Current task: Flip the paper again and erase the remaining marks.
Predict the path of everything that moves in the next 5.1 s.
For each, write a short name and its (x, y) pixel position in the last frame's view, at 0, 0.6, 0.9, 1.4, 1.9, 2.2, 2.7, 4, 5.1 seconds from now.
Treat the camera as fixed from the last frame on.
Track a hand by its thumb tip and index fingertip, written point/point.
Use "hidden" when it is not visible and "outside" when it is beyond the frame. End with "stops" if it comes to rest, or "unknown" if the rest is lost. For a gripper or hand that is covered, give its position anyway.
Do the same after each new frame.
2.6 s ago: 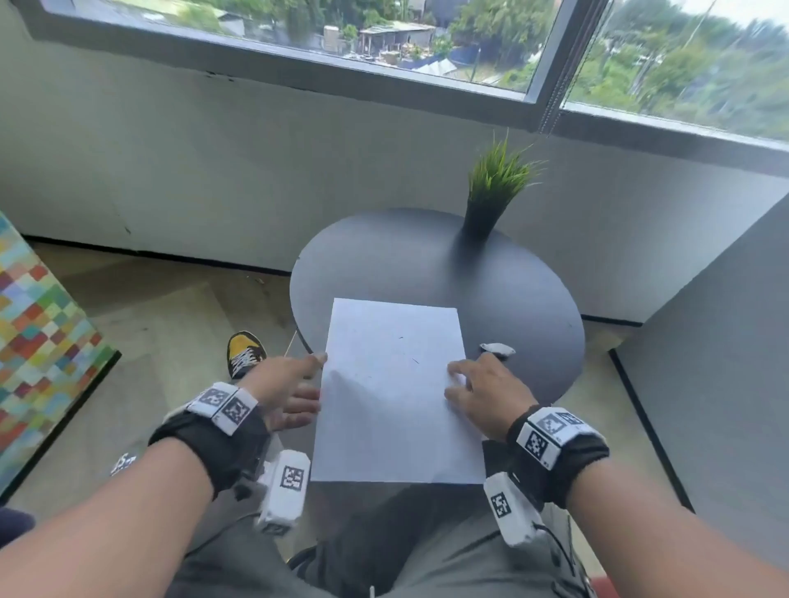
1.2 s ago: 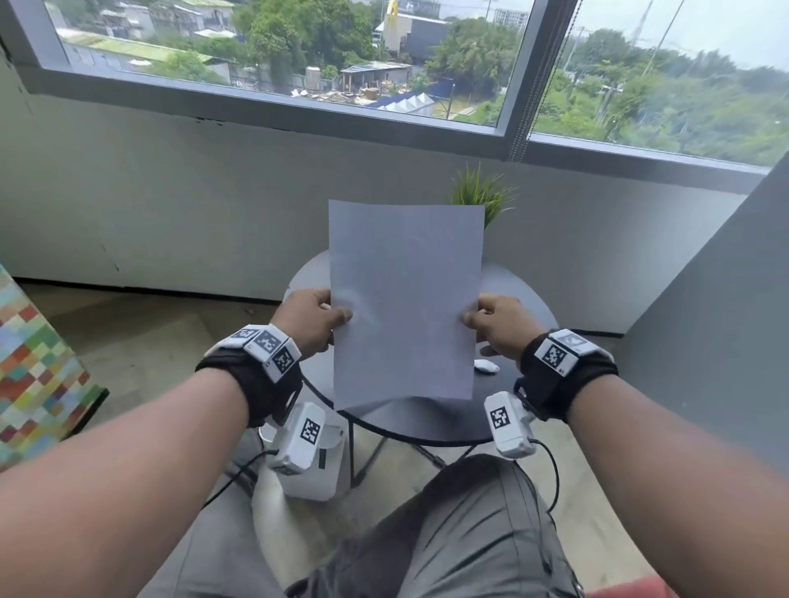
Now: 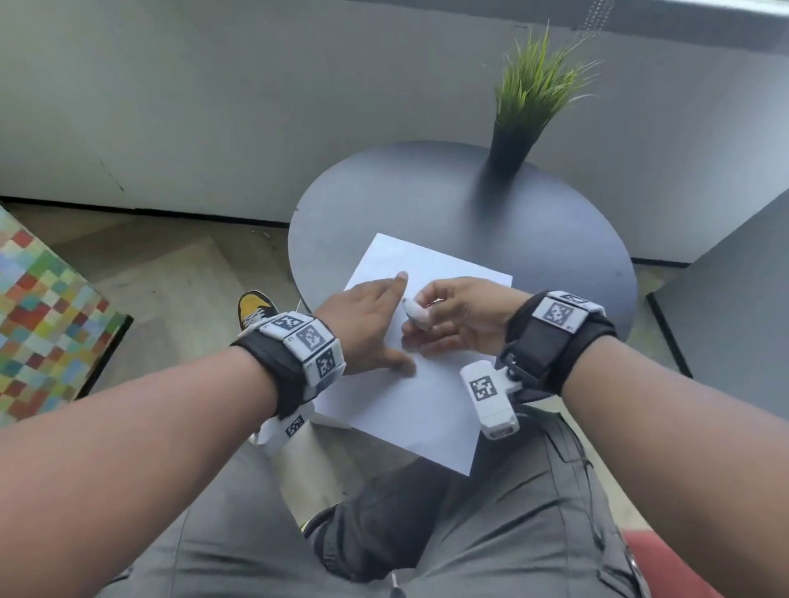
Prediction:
white sheet of paper: (413, 346) (409, 347) (408, 349) (407, 349) (409, 349) (408, 351) (409, 353) (403, 360) (407, 359)
small white eraser: (417, 312) (474, 292) (470, 308) hidden hidden hidden (492, 303) (454, 321) (476, 297)
left hand: (417, 364)/(401, 268) (457, 358)/(452, 286) (448, 375)/(449, 286) (447, 377)/(461, 288) (446, 378)/(461, 287) (449, 379)/(459, 287) (466, 363)/(448, 300) (458, 374)/(457, 288) (463, 365)/(448, 278)
right hand: (416, 313)/(418, 301) (464, 287)/(475, 284) (468, 308)/(475, 306) (467, 320)/(464, 318) (445, 344)/(444, 337) (444, 357)/(446, 349) (491, 308)/(503, 297) (459, 315)/(464, 311) (475, 294)/(494, 290)

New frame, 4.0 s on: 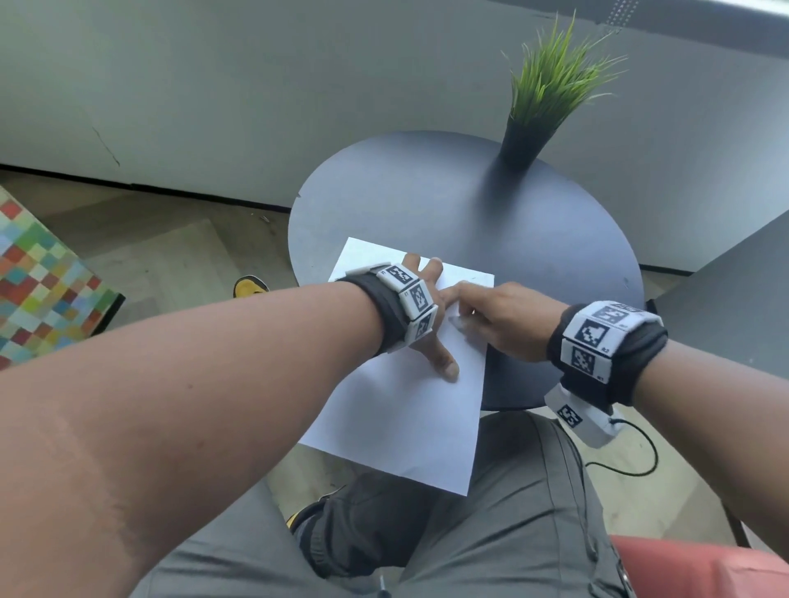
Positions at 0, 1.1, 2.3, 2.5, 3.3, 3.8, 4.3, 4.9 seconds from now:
white sheet of paper: (402, 359) (406, 358) (488, 345) (491, 349) (491, 347) (490, 347) (492, 347) (495, 336)
small white eraser: (457, 322) (481, 298) (417, 310) (424, 304) (451, 282) (438, 301) hidden hidden
left hand: (458, 376)/(461, 287) (464, 368)/(453, 276) (405, 360)/(408, 267) (402, 361)/(410, 268) (402, 363)/(417, 268) (400, 370)/(428, 272) (404, 379)/(446, 280) (411, 380)/(447, 279)
right hand: (462, 315)/(467, 311) (479, 295)/(499, 291) (412, 306)/(421, 299) (413, 314)/(417, 312) (446, 282)/(456, 280) (431, 301)/(443, 299) (441, 331)/(443, 323) (447, 346)/(450, 337)

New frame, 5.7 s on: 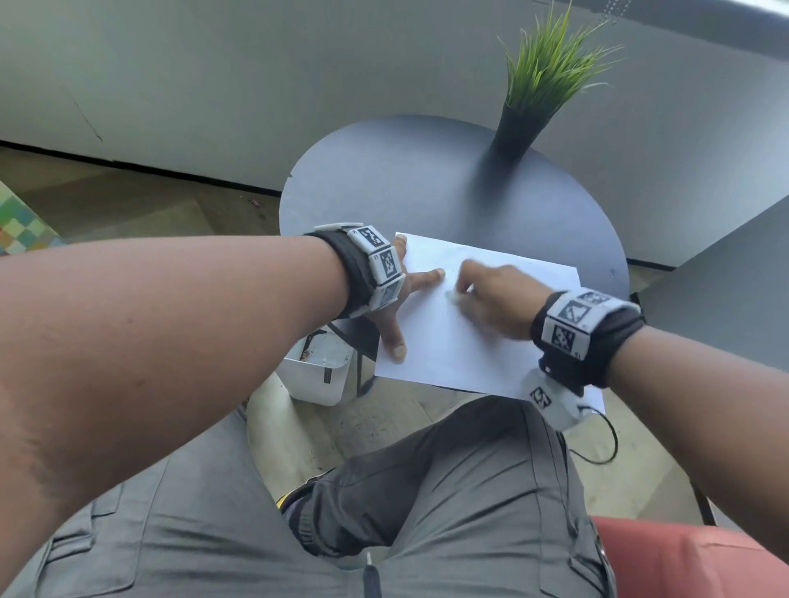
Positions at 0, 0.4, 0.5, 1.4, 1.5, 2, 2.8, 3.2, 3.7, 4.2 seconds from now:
small white eraser: (455, 297) (468, 284) (476, 275) (466, 284) (466, 287) (466, 305) (494, 308) (508, 310) (511, 315) (514, 320)
left hand: (407, 358)/(443, 264) (433, 343)/(428, 269) (429, 345)/(437, 262) (423, 353)/(452, 256) (422, 354)/(454, 259) (425, 359)/(456, 258) (431, 375)/(479, 277) (435, 374)/(485, 278) (457, 377)/(481, 279) (454, 375)/(478, 279)
right hand: (451, 299)/(462, 296) (465, 282)/(476, 280) (473, 273)/(485, 272) (467, 281)/(475, 279) (448, 311)/(452, 308) (465, 307)/(476, 304) (457, 343)/(460, 339) (501, 308)/(513, 310) (461, 339)/(465, 333) (511, 314)/(524, 323)

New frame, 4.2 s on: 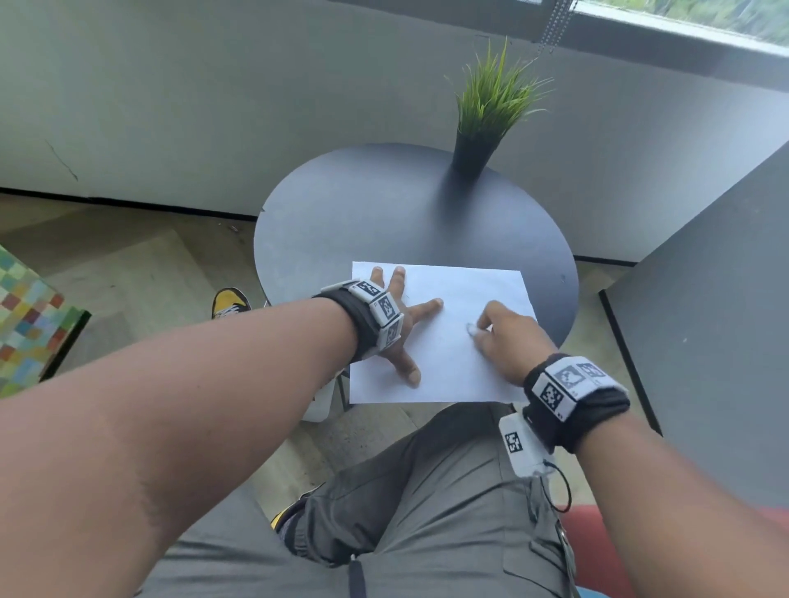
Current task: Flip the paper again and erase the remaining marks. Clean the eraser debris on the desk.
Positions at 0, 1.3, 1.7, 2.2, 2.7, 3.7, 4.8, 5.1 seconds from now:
white sheet of paper: (441, 330) (438, 336) (436, 338) (446, 332) (435, 353) (431, 175) (415, 269) (411, 267)
small white eraser: (475, 330) hidden hidden (513, 304) (501, 322) (532, 323) stops
left hand: (422, 385)/(441, 296) (411, 386)/(422, 290) (401, 384)/(420, 293) (393, 338)/(397, 309) (390, 381)/(369, 423) (337, 136)/(329, 156) (392, 355)/(399, 289) (395, 335)/(393, 295)
right hand: (470, 326)/(482, 333) (437, 307)/(445, 302) (420, 350)/(427, 343) (501, 302)/(516, 303) (494, 314)/(506, 317) (510, 199)/(506, 194) (471, 289)/(473, 288) (504, 301)/(511, 306)

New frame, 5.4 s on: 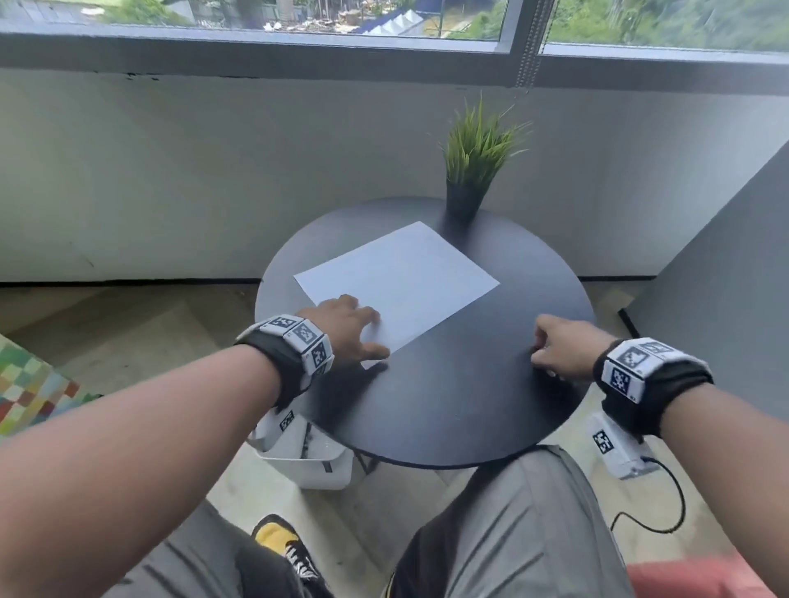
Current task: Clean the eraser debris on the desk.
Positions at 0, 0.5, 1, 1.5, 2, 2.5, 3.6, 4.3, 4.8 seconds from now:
white sheet of paper: (397, 286) (397, 253) (387, 240) stops
small white eraser: (522, 329) (492, 273) (448, 251) stops
left hand: (390, 349)/(379, 317) (371, 301)/(371, 270) (345, 265)/(376, 250) (396, 288)/(398, 258) (463, 322)/(461, 307) (439, 378)/(432, 380) (441, 366)/(448, 346) (438, 323)/(441, 296) (437, 339)/(441, 308)
right hand: (536, 357)/(541, 348) (495, 270)/(490, 269) (475, 241)/(473, 238) (484, 312)/(473, 288) (521, 308)/(517, 295) (422, 457)/(430, 384) (476, 313)/(498, 313) (451, 321)/(474, 300) (476, 373)/(488, 325)

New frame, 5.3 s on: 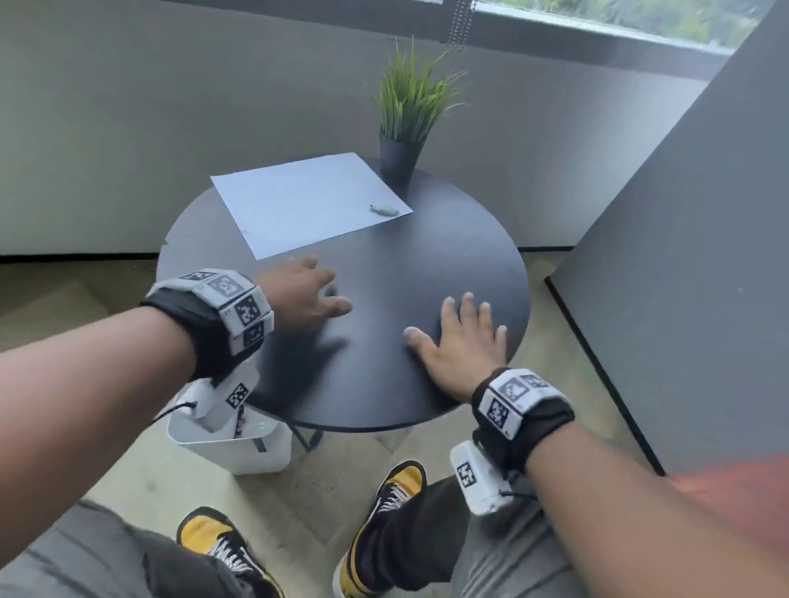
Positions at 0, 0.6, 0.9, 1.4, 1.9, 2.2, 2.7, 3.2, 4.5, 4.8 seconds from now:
white plastic waste bin: (237, 441) (237, 441) (233, 425) (211, 451) (166, 500) (176, 500) (180, 495) (176, 495) (179, 482) (174, 486)
left hand: (350, 303)/(336, 286) (117, 353)/(128, 351) (213, 392)/(193, 396) (160, 440)/(166, 439) (122, 446)/(126, 442) (134, 463)/(140, 463) (145, 457)/(155, 461) (147, 452)/(151, 463) (150, 441)/(148, 451) (148, 446)/(148, 463)
right hand: (416, 328)/(452, 305) (351, 389)/(397, 350) (381, 321)/(416, 292) (303, 368)/(319, 342) (308, 363)/(348, 370) (260, 370)/(280, 319) (278, 401)/(300, 337) (249, 407)/(297, 329) (206, 415)/(225, 339) (341, 371)/(388, 336)

